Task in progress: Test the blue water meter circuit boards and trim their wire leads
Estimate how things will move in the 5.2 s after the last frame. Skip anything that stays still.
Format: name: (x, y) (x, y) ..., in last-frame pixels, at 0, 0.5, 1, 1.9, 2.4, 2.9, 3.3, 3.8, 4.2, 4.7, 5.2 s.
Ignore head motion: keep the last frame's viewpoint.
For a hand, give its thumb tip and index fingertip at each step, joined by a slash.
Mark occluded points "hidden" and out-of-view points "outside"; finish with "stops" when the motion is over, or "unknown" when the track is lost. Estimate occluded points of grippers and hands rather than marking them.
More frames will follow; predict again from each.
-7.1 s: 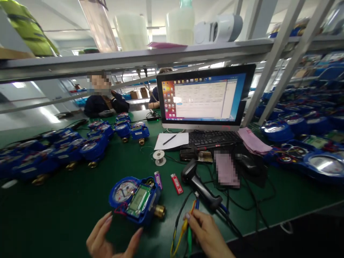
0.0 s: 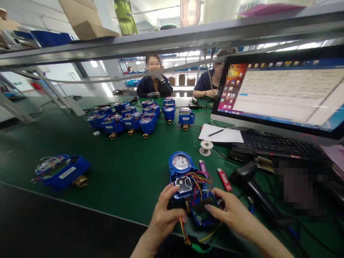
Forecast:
blue water meter with circuit board: (187, 186) (185, 179) (183, 178) (184, 178) (186, 181) stops
multicolored test leads with clips: (195, 244) (195, 244) (191, 232) (190, 207) (186, 212) (186, 210) stops
left hand: (181, 214)/(184, 216) (182, 216)/(185, 216) (175, 213)/(178, 212) (167, 184)/(169, 187) (169, 200)/(174, 199) (171, 198)/(175, 197) (172, 199)/(176, 198) (172, 197)/(174, 198) (171, 196)/(173, 198) (169, 190)/(173, 196) (169, 192)/(173, 197)
right hand: (208, 208)/(208, 204) (190, 164)/(189, 157) (188, 182)/(188, 162) (198, 185)/(194, 169) (204, 181)/(193, 169) stops

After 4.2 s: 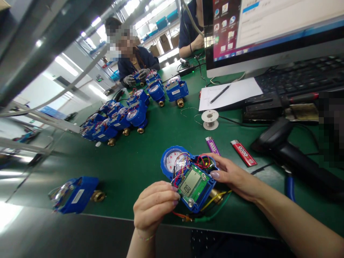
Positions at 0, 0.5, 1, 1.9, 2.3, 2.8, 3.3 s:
left hand: (171, 207)/(176, 206) (167, 199)/(175, 204) (168, 202)/(175, 205) (171, 205)/(178, 209) (172, 205)/(179, 210) (174, 201)/(182, 208) (179, 198)/(181, 207)
right hand: (211, 175)/(198, 159) (211, 176)/(199, 160) (210, 173)/(199, 158) (206, 170)/(194, 158) stops

